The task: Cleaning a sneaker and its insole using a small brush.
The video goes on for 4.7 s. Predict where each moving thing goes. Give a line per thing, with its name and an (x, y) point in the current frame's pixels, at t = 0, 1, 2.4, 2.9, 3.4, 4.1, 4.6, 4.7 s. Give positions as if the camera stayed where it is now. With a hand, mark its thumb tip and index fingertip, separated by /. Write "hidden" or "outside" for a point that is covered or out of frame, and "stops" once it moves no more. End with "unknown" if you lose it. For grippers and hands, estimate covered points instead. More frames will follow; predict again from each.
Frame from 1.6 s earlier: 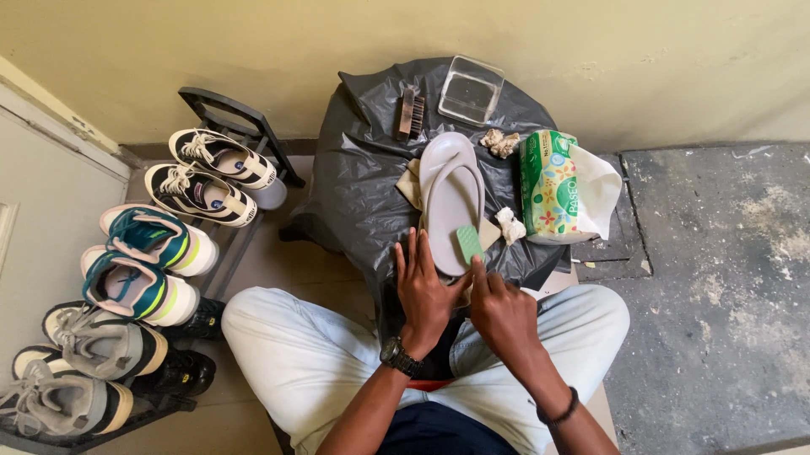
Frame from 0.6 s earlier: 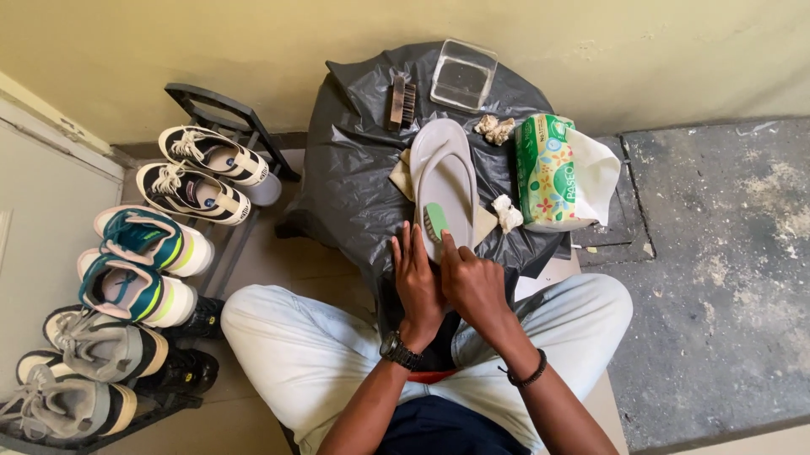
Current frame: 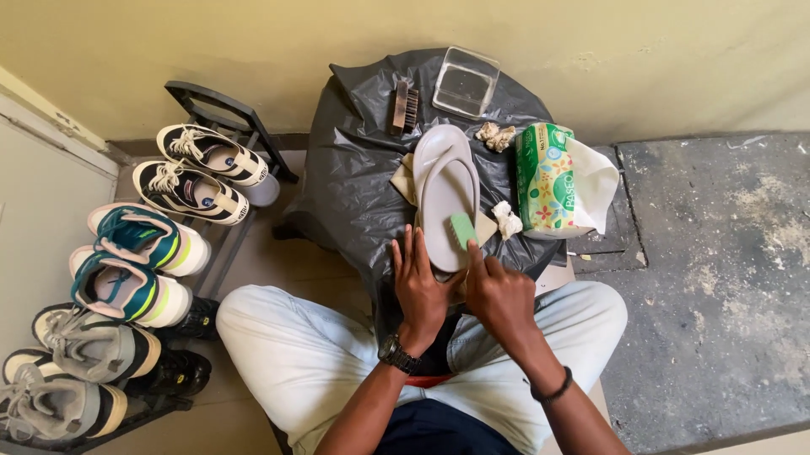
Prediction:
green scrubbing brush: (463, 231) (462, 214) (449, 184) (450, 251) (500, 219) (486, 249) (481, 254) (481, 255)
right hand: (474, 267)/(469, 243) (469, 256)/(468, 224) (451, 223)/(453, 198) (462, 294)/(460, 259) (506, 256)/(503, 238) (497, 283)/(492, 261) stops

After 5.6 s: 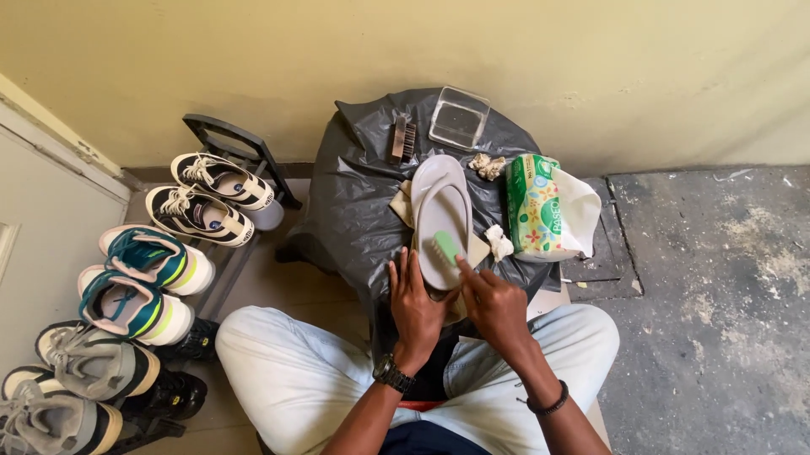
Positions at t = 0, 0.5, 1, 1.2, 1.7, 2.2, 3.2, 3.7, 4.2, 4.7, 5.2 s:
green scrubbing brush: (447, 249) (449, 261) (434, 212) (430, 206) (433, 208) (443, 252) (451, 209) (468, 267) (500, 250) (451, 217) (438, 243)
light gray flip-flop: (442, 220) (442, 220) (441, 209) (439, 206) (440, 210) (437, 219) (436, 211) (438, 222) (431, 222) (419, 220) (414, 218)
left hand: (461, 283)/(414, 252) (463, 285)/(413, 251) (449, 283)/(414, 251) (456, 285)/(415, 252) (455, 290)/(412, 245) (459, 276)/(411, 240) (463, 278)/(416, 240) (466, 284)/(412, 238) (457, 272)/(394, 234) (440, 270)/(389, 242) (423, 276)/(395, 250)
right hand: (463, 281)/(456, 260) (462, 293)/(455, 269) (440, 246)/(438, 219) (436, 236)/(435, 212) (441, 244)/(438, 217) (458, 289)/(453, 260) (445, 244)/(447, 237) (486, 293)/(479, 283) (511, 277)/(510, 261) (459, 246)/(458, 224) (451, 278)/(446, 255)

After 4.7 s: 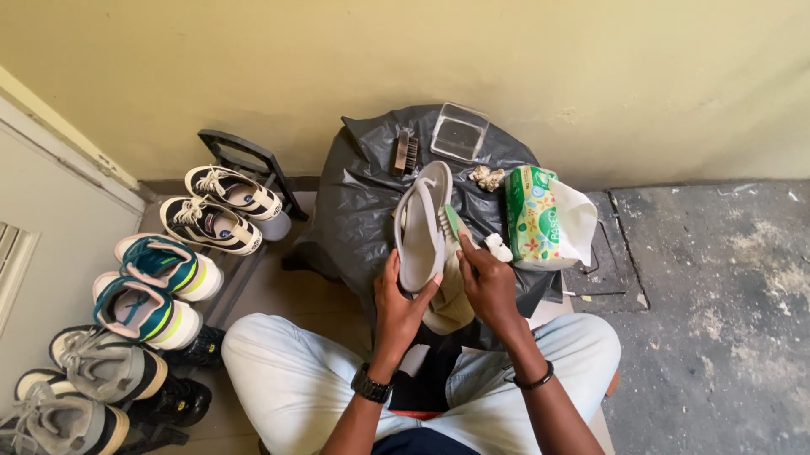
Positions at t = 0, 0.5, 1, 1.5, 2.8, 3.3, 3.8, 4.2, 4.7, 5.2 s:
green scrubbing brush: (453, 225) (441, 250) (432, 228) (425, 276) (432, 218) (438, 159) (433, 169) (428, 210) (422, 240) (419, 229)
light gray flip-flop: (423, 227) (417, 226) (420, 226) (418, 223) (412, 222) (413, 220) (407, 218) stops
left hand: (442, 275)/(394, 249) (425, 280)/(399, 256) (424, 286)/(422, 274) (420, 288)/(417, 278) (416, 283)/(413, 271) (420, 285)/(412, 269) (415, 284)/(406, 266) stops
right hand: (461, 253)/(460, 232) (453, 285)/(448, 262) (451, 257)/(440, 241) (450, 297)/(439, 284) (451, 245)/(441, 232) (453, 178)/(447, 164) (448, 190)/(439, 188) (445, 240)/(439, 220) (441, 264)/(432, 246) (436, 257)/(429, 237)

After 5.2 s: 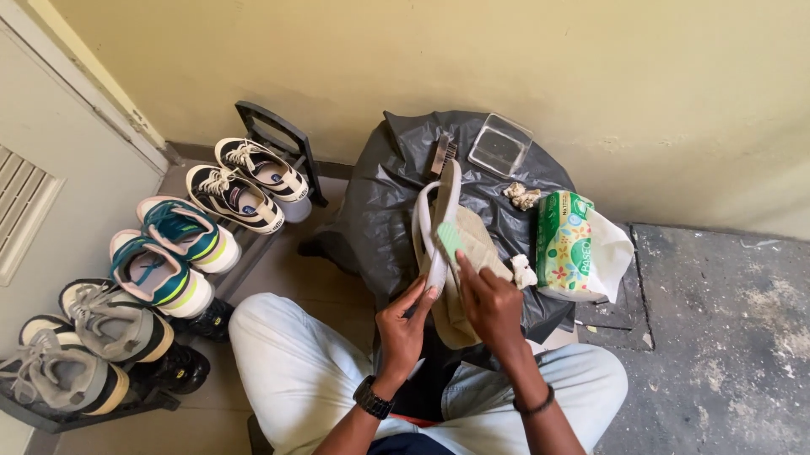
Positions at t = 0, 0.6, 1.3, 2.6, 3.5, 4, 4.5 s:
green scrubbing brush: (451, 241) (452, 247) (458, 204) (444, 276) (455, 265) (475, 177) (450, 271)
right hand: (463, 272)/(460, 252) (466, 277)/(463, 257) (472, 235)/(462, 217) (460, 304)/(453, 289) (467, 294)/(461, 277) (484, 205)/(479, 192) (462, 301)/(458, 282)

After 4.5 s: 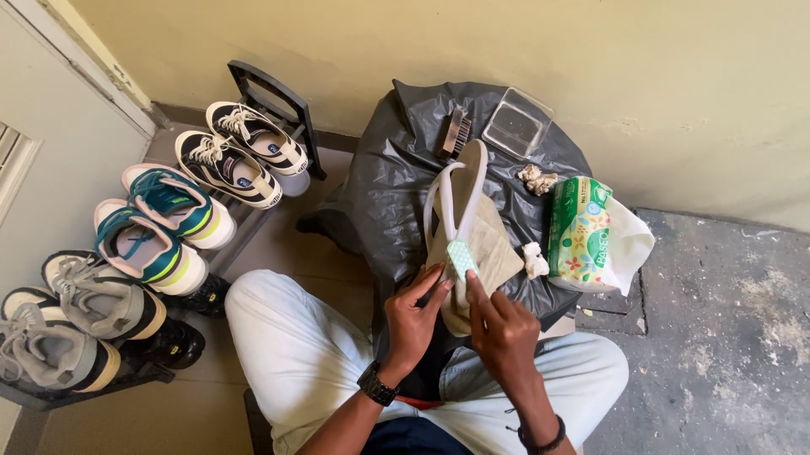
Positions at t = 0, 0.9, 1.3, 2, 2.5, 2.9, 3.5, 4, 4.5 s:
green scrubbing brush: (462, 260) (472, 242) (474, 226) (495, 165) (476, 242) (492, 178) (492, 144) (465, 240) (487, 156)
left hand: (451, 285)/(443, 264) (450, 281)/(444, 261) (452, 281)/(445, 260) (455, 280)/(448, 259) (456, 280)/(447, 256) (457, 280)/(451, 257) (454, 284)/(447, 260) (455, 280)/(447, 253) (458, 272)/(450, 245)
right hand: (473, 292)/(470, 272) (484, 276)/(477, 258) (484, 262)/(478, 245) (501, 197)/(497, 181) (484, 275)/(478, 257) (503, 210)/(497, 197) (504, 170)/(497, 173) (481, 272)/(477, 252) (495, 190)/(489, 172)

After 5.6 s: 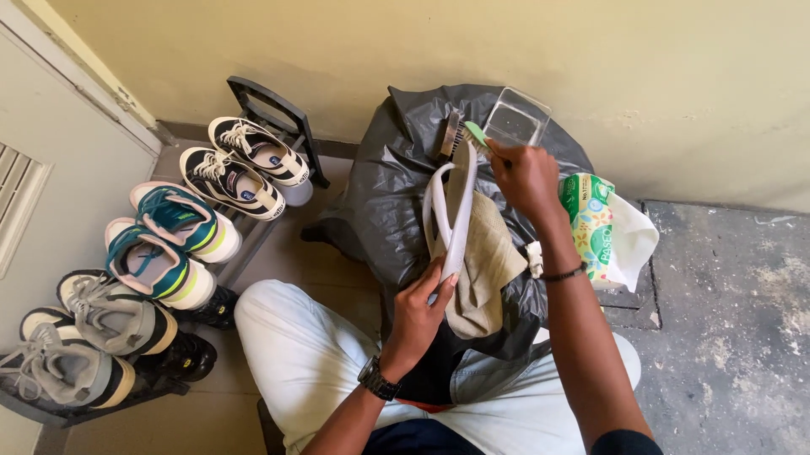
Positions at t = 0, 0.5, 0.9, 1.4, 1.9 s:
green scrubbing brush: (476, 136) (465, 231) (468, 230) (478, 198) (480, 200)
right hand: (491, 162)/(485, 153) (481, 264)/(474, 249) (488, 260)/(480, 244) (492, 227)/(485, 208) (494, 233)/(489, 211)

